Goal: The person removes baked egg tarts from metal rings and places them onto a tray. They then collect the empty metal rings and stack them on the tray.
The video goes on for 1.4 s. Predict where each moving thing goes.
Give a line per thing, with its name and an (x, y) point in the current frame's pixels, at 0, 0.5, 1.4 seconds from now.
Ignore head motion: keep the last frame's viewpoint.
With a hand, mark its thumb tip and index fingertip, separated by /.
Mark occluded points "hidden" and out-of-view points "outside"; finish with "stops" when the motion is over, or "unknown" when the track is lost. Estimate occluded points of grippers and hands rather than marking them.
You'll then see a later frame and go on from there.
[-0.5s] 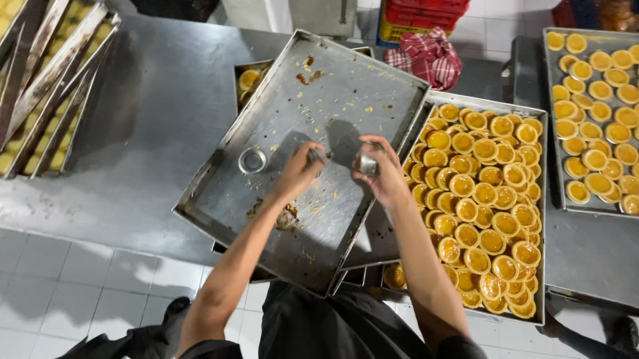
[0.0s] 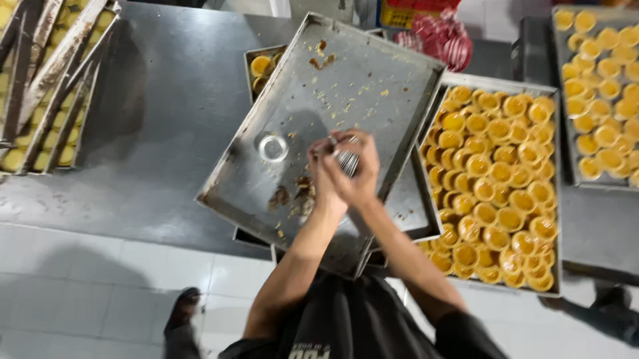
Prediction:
stack of metal tart rings: (346, 161) (345, 173) (368, 239)
small bunch of metal tart rings: (329, 152) (317, 165) hidden
left hand: (320, 136)/(329, 137) (311, 147)/(308, 146) (284, 156)/(286, 138)
right hand: (327, 151)/(342, 142) (316, 164)/(338, 157) (376, 225)/(382, 218)

